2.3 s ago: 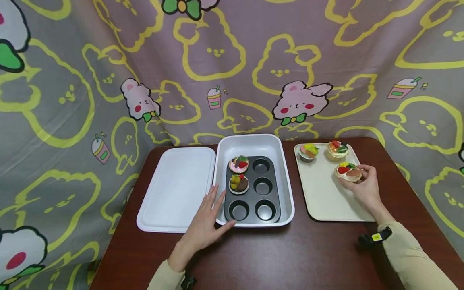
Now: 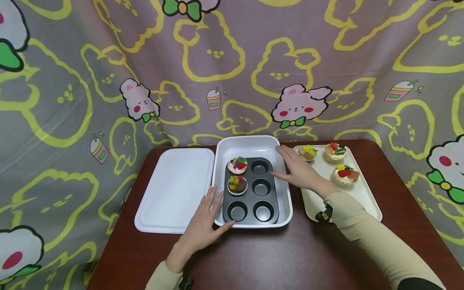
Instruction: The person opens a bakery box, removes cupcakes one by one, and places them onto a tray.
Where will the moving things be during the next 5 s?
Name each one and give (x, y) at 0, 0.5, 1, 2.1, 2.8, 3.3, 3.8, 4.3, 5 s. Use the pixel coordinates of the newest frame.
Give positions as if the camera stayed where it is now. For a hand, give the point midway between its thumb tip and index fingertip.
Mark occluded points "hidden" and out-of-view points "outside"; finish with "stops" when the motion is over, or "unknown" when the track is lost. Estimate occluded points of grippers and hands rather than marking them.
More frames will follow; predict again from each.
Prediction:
pink frosted cupcake with strawberry: (237, 166) (237, 166) (237, 166) (237, 165) (237, 166) (238, 165) (238, 165) (240, 162) (248, 161)
right hand: (276, 160) (249, 161) (239, 163) (237, 164) (237, 167) (237, 167) (236, 167) (238, 163) (245, 163)

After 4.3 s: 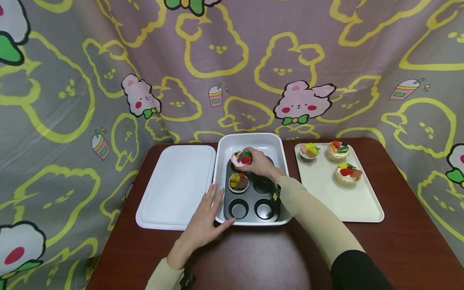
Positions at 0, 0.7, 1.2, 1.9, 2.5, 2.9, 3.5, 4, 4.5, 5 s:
pink frosted cupcake with strawberry: (242, 159) (250, 158) (258, 159) (274, 159) (303, 161) (316, 168) (317, 172) stops
right hand: (240, 160) (247, 160) (254, 159) (274, 158) (303, 160) (317, 168) (318, 173) (318, 174) (318, 172) (313, 170)

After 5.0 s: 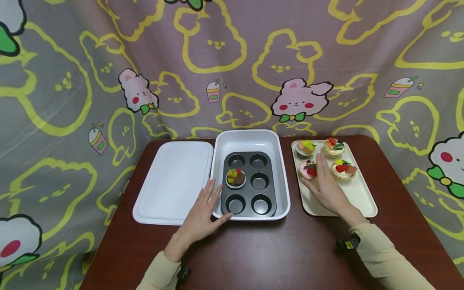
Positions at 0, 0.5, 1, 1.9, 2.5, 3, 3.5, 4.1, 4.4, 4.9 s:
chocolate cupcake with yellow fruit: (236, 179) (236, 179) (236, 179) (234, 179) (233, 177) (240, 168) (262, 159) (299, 165) (316, 172) (334, 177)
right hand: (309, 166) (263, 171) (236, 175) (230, 181) (229, 179) (235, 171) (261, 160) (299, 167) (316, 174) (336, 178)

